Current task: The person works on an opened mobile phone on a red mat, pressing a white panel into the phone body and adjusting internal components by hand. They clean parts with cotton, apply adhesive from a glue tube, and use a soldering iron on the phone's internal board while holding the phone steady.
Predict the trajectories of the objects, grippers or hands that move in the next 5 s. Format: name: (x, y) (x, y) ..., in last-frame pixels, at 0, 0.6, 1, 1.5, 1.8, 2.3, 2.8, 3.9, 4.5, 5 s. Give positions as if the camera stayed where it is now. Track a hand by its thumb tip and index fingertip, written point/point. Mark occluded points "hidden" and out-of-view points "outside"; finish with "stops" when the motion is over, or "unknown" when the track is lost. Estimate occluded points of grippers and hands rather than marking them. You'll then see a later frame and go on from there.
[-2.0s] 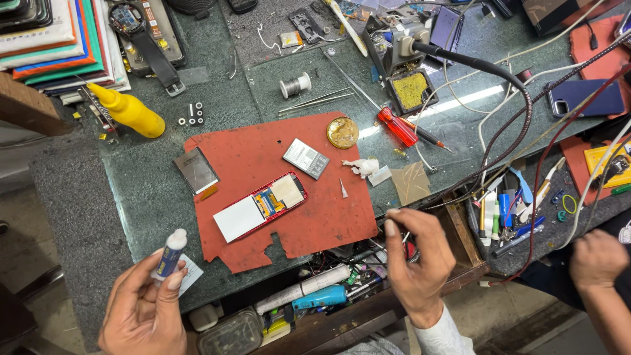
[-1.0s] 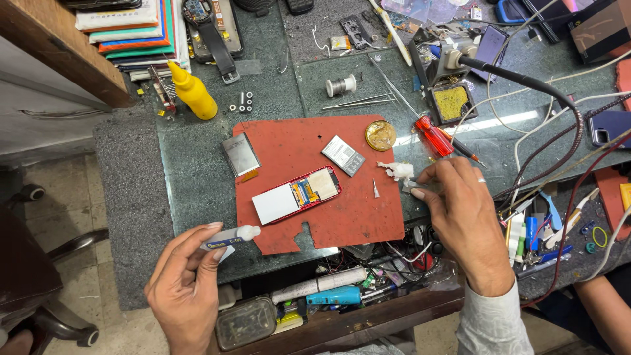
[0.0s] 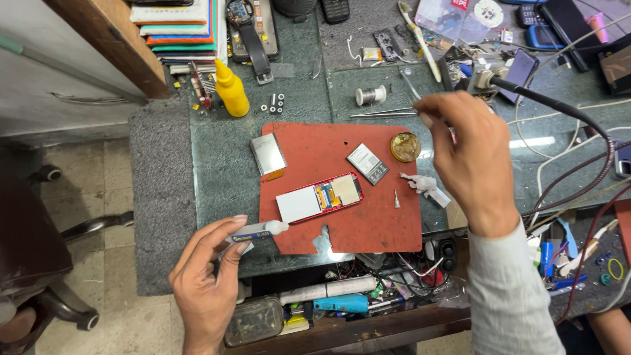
syringe with blue label: (252, 233) (263, 243) (267, 244) (268, 240) (271, 243) (276, 244) (264, 236) (290, 250) stops
left hand: (243, 241)/(239, 222) (252, 251)/(245, 231) (257, 254)/(250, 231) (258, 249)/(252, 229) (258, 253)/(254, 232) (262, 254)/(256, 231) (257, 245)/(249, 226) (267, 257)/(271, 235) stops
right hand: (431, 116)/(425, 107) (403, 72)/(389, 62) (404, 66)/(394, 66) (409, 36)/(400, 34) (390, 23)/(380, 16) (373, 26)/(370, 20) (386, 115)/(384, 103) (357, 242)/(358, 236) (357, 245)/(360, 239) (355, 246)/(358, 242)

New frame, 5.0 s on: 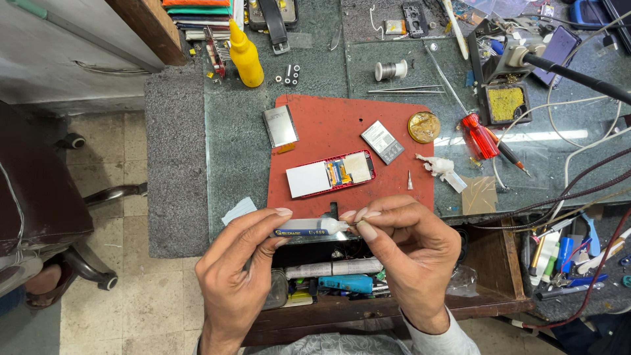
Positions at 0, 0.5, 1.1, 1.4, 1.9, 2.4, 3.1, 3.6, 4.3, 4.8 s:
syringe with blue label: (304, 228) (301, 226) (297, 225) (281, 214) (292, 191) (293, 191) (330, 69) (321, 66) stops
thin metal pin: (352, 226) (350, 225) (357, 206) (360, 198) hidden hidden hidden (373, 198) (350, 223) (335, 217)
left hand: (281, 235)/(283, 212) (270, 234)/(277, 210) (272, 233)/(275, 211) (272, 227)/(269, 205) (291, 204)/(286, 184) (292, 205)/(290, 182) (334, 79)/(321, 60) (323, 158)/(322, 143) (344, 234)/(341, 227) (328, 229)/(324, 219)
right hand: (366, 226)/(370, 222) (364, 225)/(366, 220) (378, 215)/(378, 217) (377, 206)/(379, 196) (364, 184)/(368, 179) (363, 187)/(368, 182) (373, 186)/(378, 182) (383, 206)/(387, 198) (363, 231)/(354, 226) (345, 253)/(338, 225)

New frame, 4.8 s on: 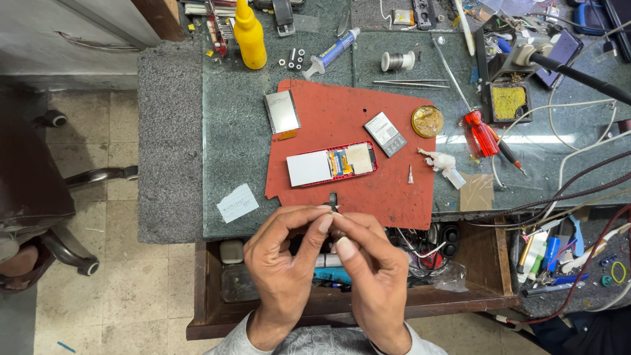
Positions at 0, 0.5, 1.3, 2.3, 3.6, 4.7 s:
thin metal pin: (333, 211) (339, 212) (347, 226) hidden hidden hidden
left hand: (326, 222)/(323, 212) (328, 224)/(326, 213) (336, 233)/(338, 229) (337, 235)/(333, 228) (303, 209)/(298, 200) (328, 200)/(305, 158)
right hand: (341, 247)/(335, 219) (365, 237)/(349, 205) (376, 246)/(354, 220) (390, 246)/(368, 209) (363, 233)/(369, 188) (371, 194)/(351, 160)

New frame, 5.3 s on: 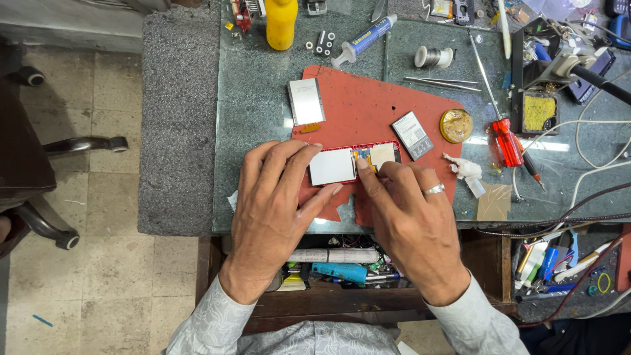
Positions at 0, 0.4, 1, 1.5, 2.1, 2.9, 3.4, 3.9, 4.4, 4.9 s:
syringe with blue label: (365, 41) (365, 41) (365, 41) (365, 41) (370, 32) (397, 152) (394, 197) (397, 204) (398, 221) (396, 231)
small conical needle tip: (427, 175) (427, 175) (427, 175) (427, 175) (426, 174) (467, 211) (437, 221) (438, 223) (435, 237) (434, 242)
left hand: (334, 189)/(314, 146) (334, 191)/(314, 146) (271, 158)/(275, 144) (278, 134)/(273, 124) (344, 81)/(344, 60) (361, 151)/(388, 130) (347, 191)/(380, 175) (347, 206)/(387, 188) (364, 240)/(389, 217) (359, 238)/(391, 213)
right hand: (383, 199)/(361, 160) (383, 208)/(362, 172) (425, 207)/(420, 175) (404, 205)/(411, 208) (421, 179)/(433, 173) (456, 214)/(469, 207) (422, 220)/(441, 214) (421, 221)/(439, 215) (417, 230)/(433, 225) (419, 228)/(433, 230)

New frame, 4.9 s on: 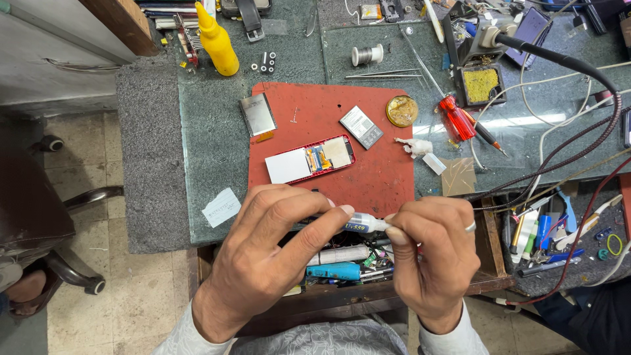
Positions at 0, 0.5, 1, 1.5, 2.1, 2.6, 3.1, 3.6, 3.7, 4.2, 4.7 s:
syringe with blue label: (349, 222) (340, 233) (336, 262) (340, 274) (364, 242) (366, 261) (358, 247) (303, 63) (299, 44) (287, 69) (287, 69)
opened red mobile phone: (310, 160) (310, 160) (310, 160) (310, 160) (310, 160) (310, 160) (310, 160) (310, 160) (310, 160) (310, 160) (309, 175)
black-handled soldering iron: (531, 49) (531, 49) (531, 49) (531, 49) (531, 49) (531, 49) (531, 49) (531, 49) (531, 49) (541, 51) (387, 229)
small conical needle tip: (388, 227) (401, 226) (387, 234) (385, 237) (382, 198) (388, 217) (370, 199) (305, 11) (300, 2) (304, 21) hidden
left hand: (327, 237)/(345, 207) (317, 274)/(326, 215) (278, 309)/(324, 277) (296, 342)/(318, 315) (343, 313)/(356, 294) (350, 311)/(356, 300) (347, 300)/(359, 280) (302, 128)/(312, 102) (303, 102)/(309, 78) (305, 176)/(295, 130) (310, 211)/(300, 164)
right hand: (387, 218)/(398, 218) (396, 218)/(404, 215) (382, 229)/(388, 223) (380, 234)/(382, 222) (344, 336)/(346, 263) (336, 299)/(338, 277) (333, 320)/(340, 263) (497, 153)/(549, 122) (517, 119)/(571, 88) (563, 52)/(548, 58) (374, 219)/(373, 203)

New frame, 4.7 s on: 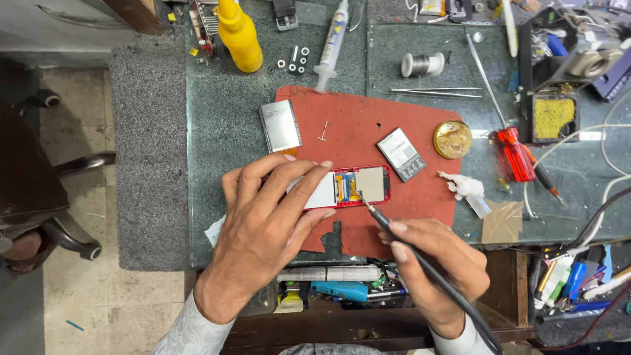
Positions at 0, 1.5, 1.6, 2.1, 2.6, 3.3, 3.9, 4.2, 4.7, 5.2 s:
opened red mobile phone: (339, 188) (337, 199) (337, 199) (337, 198) (340, 196) (341, 201) stops
black-handled soldering iron: (424, 264) (391, 270) (390, 269) (391, 270) (412, 265) (394, 269) stops
left hand: (329, 218)/(325, 165) (336, 237)/(326, 185) (336, 237)/(326, 184) (337, 238)/(326, 184) (336, 231)/(325, 175) (336, 235)/(338, 184) (332, 233)/(339, 187) stops
right hand: (399, 236)/(401, 218) (370, 251)/(375, 232) (369, 250)/(376, 232) (372, 253)/(379, 235) (391, 244)/(395, 221) (372, 246)/(385, 231) stops

